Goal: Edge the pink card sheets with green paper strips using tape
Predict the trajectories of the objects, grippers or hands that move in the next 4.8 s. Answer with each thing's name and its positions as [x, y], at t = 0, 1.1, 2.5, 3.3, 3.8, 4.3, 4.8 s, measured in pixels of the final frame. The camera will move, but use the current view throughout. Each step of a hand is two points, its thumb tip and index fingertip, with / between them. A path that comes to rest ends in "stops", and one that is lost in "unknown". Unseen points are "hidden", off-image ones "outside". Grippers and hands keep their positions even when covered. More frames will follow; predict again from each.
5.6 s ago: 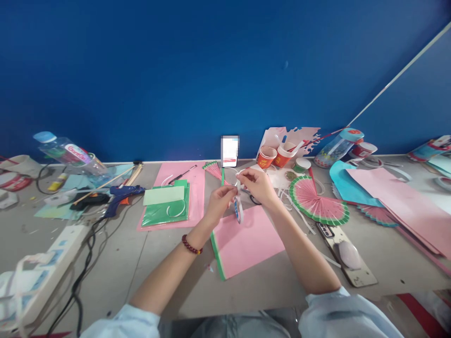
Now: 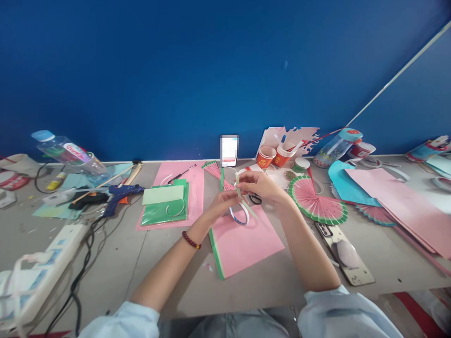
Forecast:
white tape roll: [240, 213] [230, 219] [239, 225] stops
left hand: [244, 199]/[247, 197] [248, 200]/[250, 199] [251, 208]/[252, 196] [254, 210]/[254, 199] [245, 209]/[251, 195] stops
right hand: [238, 185]/[237, 183] [239, 179]/[242, 182] [241, 173]/[244, 176] [243, 172]/[246, 175] [245, 172]/[247, 172] [251, 198]/[239, 189] [249, 201]/[243, 199]

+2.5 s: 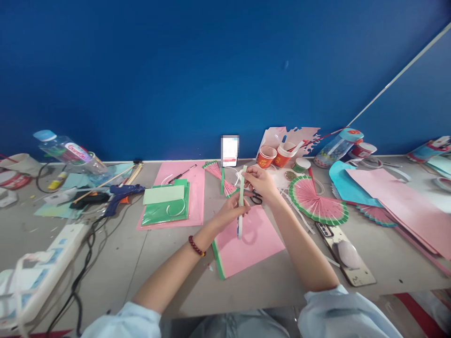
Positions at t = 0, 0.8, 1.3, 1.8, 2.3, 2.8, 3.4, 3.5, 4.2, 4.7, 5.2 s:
left hand: [252, 208]/[253, 196] [255, 210]/[254, 199] [246, 210]/[251, 195] [246, 207]/[249, 193] [248, 209]/[252, 199] [249, 209]/[254, 200] [250, 202]/[256, 206] [250, 202]/[256, 206] [249, 204]/[254, 198] [248, 205]/[251, 195] [248, 205]/[250, 194]
right hand: [242, 174]/[245, 176] [244, 172]/[247, 175] [245, 173]/[248, 172] [252, 198]/[239, 190] [250, 201]/[244, 199] [251, 198]/[248, 198] [253, 188]/[254, 190] [253, 187]/[254, 189] [259, 174]/[262, 177] [255, 195]/[251, 195] [253, 202]/[247, 201]

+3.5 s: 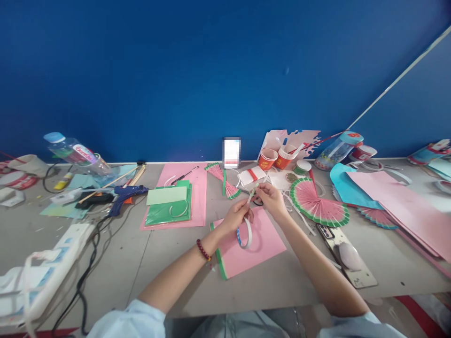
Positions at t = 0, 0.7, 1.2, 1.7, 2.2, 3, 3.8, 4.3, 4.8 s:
white tape roll: [245, 233] [244, 232] [243, 232] [243, 232] [243, 232] [242, 232] [235, 232] [243, 232] [237, 233]
left hand: [252, 204]/[258, 207] [251, 205]/[255, 199] [250, 206]/[253, 197] [250, 206]/[251, 195] [250, 206]/[252, 195] [251, 207]/[255, 198] [249, 210]/[252, 213] [250, 204]/[248, 212] [247, 206]/[244, 217]
right hand: [255, 188]/[256, 190] [261, 176]/[263, 179] [257, 197]/[253, 196] [255, 204]/[249, 202] [254, 205]/[247, 202] [267, 193]/[270, 194] [256, 199]/[258, 202] [254, 203]/[256, 205] [253, 203]/[255, 207]

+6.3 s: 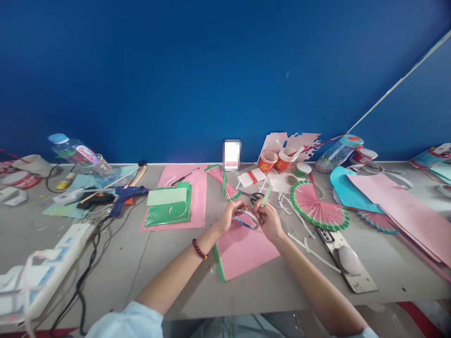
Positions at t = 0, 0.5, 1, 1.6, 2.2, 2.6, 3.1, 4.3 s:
white tape roll: [246, 219] [252, 216] [232, 195] [209, 178] [205, 177] stops
narrow light green paper strip: [266, 197] [279, 200] [279, 197] [266, 190] [267, 189] [252, 172] hidden hidden
light green paper sheet: [167, 196] [167, 196] [167, 196] [167, 196] [173, 195] [166, 181] [164, 183] [209, 202]
left hand: [240, 199]/[250, 212] [251, 207]/[252, 203] [233, 195]/[237, 195] [207, 181]/[210, 176] [173, 192]/[173, 190] [162, 184]/[167, 178] [159, 184]/[168, 173] [207, 198]/[205, 202]
right hand: [259, 210]/[258, 210] [269, 206]/[273, 206] [276, 190]/[272, 208] [264, 195]/[260, 195] [267, 196]/[265, 193] [255, 169]/[252, 168] [252, 160]/[246, 157] [264, 201]/[267, 202]

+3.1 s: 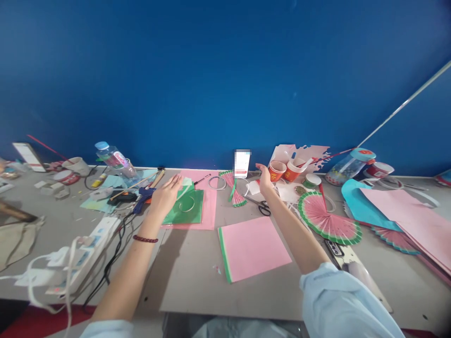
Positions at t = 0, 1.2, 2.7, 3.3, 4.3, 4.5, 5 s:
light green paper sheet: [183, 186] [221, 206] [208, 201] [225, 206] [235, 210] [224, 204] [223, 200]
black-handled scissors: [261, 206] [270, 203] [276, 193] [255, 217] [261, 220] [252, 224] [246, 230]
white card scrap with red stripe: [254, 187] [260, 185] [259, 188] [271, 189] stops
left hand: [177, 187]/[184, 177] [218, 202]/[216, 206] [206, 198]/[204, 199] [222, 203]/[218, 199] [236, 213]/[231, 204] [228, 205]/[220, 194] [224, 204]/[213, 188]
right hand: [261, 169]/[256, 166] [272, 209]/[274, 210] [270, 196]/[276, 187] [246, 219]/[251, 216] [249, 221]/[255, 220] [244, 228]/[248, 228] [240, 238]/[245, 235]

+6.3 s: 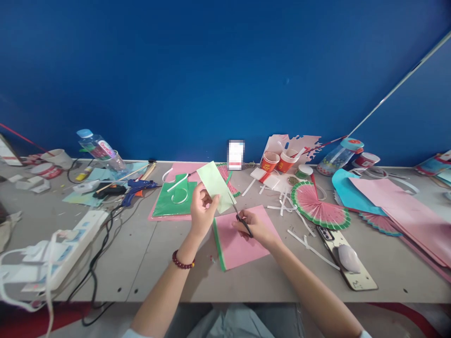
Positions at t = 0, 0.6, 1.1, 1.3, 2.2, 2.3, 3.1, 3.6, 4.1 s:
light green paper sheet: [216, 187] [216, 187] [215, 187] [215, 187] [216, 187] [216, 187] [217, 188] [220, 189] [225, 192]
left hand: [219, 197]/[207, 182] [219, 197]/[207, 183] [218, 197]/[206, 182] [218, 197]/[206, 182] [219, 197]/[207, 182] [219, 197]/[207, 182] [220, 197]/[208, 182] [223, 199]/[211, 182] [228, 202]/[217, 184]

